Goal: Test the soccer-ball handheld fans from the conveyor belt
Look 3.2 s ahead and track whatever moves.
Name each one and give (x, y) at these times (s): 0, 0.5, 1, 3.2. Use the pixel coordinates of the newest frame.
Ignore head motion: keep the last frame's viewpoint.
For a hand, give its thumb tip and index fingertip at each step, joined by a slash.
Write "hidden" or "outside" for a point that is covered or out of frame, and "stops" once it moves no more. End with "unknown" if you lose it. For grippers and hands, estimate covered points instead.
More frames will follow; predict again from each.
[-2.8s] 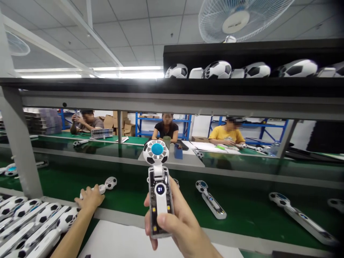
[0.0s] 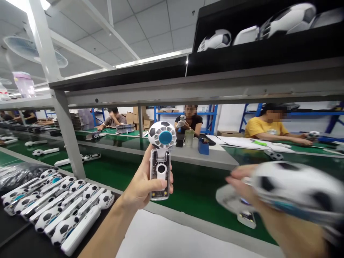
soccer-ball handheld fan: (214, 195) (210, 195) (204, 194) (228, 203)
soccer-ball handheld fan: (161, 161) (167, 169) (171, 171) (155, 193)
left hand: (170, 182)/(161, 146) (179, 194)/(177, 172) (182, 201)/(180, 170) (174, 186)/(166, 186)

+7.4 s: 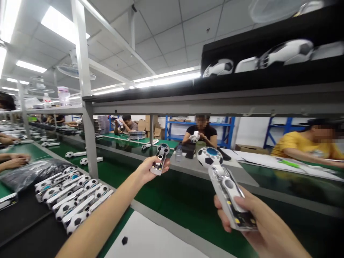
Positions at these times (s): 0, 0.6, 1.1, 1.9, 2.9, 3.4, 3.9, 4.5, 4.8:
soccer-ball handheld fan: hidden (230, 191) (219, 194) (216, 195) (235, 198) (242, 199) (218, 207) (250, 237) (250, 237)
soccer-ball handheld fan: (160, 159) (179, 183) (182, 188) (180, 189) (169, 187) (163, 184) (156, 181) (166, 190) (164, 191)
left hand: (162, 159)/(166, 157) (186, 200)/(186, 174) (192, 212)/(191, 178) (188, 208)/(189, 174) (180, 178)/(176, 175) unknown

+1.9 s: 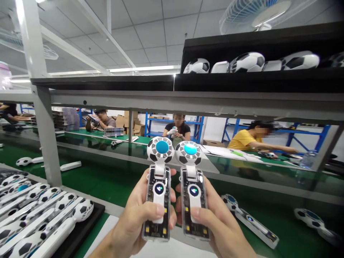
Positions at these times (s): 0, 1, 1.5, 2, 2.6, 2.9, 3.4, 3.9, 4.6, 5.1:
soccer-ball handheld fan: (192, 190) (206, 188) (211, 188) (191, 196) (222, 227) stops
soccer-ball handheld fan: (159, 188) (137, 190) (136, 186) (135, 183) (135, 193) (133, 194) (133, 194) (130, 200) (135, 206) (155, 201)
left hand: (167, 208)/(168, 171) (158, 176)/(155, 172) unknown

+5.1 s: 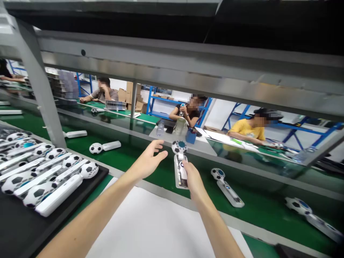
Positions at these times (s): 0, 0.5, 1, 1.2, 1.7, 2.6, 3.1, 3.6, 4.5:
soccer-ball handheld fan: (181, 165) (190, 180) (247, 200) stops
soccer-ball handheld fan: (105, 147) (108, 147) (116, 152) (122, 156) (165, 150) (176, 166) (172, 175) (162, 174) (167, 167)
left hand: (164, 150)/(163, 143) (119, 148)/(113, 140) (118, 153)/(112, 149) (122, 157)/(119, 154) (144, 156)/(158, 146) (154, 150)/(175, 139) (171, 145)/(160, 121) (170, 143)/(158, 120) (182, 152)/(180, 153)
right hand: (182, 159)/(180, 168) (192, 173)/(194, 174) (204, 163)/(204, 160) (202, 162)/(201, 158) (190, 157)/(193, 149) (178, 189)/(173, 154) (175, 186)/(170, 153) (171, 194)/(168, 154) (171, 176)/(173, 151)

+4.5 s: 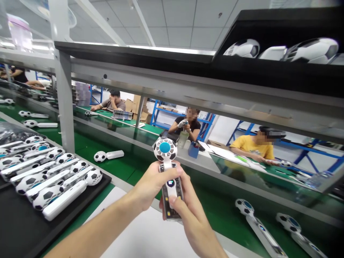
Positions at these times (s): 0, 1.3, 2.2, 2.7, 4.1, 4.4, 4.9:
soccer-ball handheld fan: (169, 179) hidden (153, 169) (176, 175) (243, 217) stops
soccer-ball handheld fan: (109, 156) (109, 156) (109, 156) (132, 166) (166, 173) (166, 174) (171, 178)
right hand: (172, 189)/(175, 165) (175, 201)/(164, 181) (156, 190)/(155, 175) (180, 176)/(175, 179) (177, 191)/(170, 175) (172, 186)/(167, 174) (177, 187)/(166, 173)

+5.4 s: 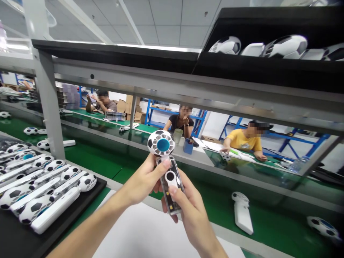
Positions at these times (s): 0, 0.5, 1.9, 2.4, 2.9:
soccer-ball handheld fan: (168, 172) (171, 169) (161, 177) (154, 171) (149, 168)
right hand: (171, 182)/(166, 165) (174, 190)/(171, 164) (168, 194)/(165, 169) (211, 172)/(208, 169) (203, 174)/(198, 173)

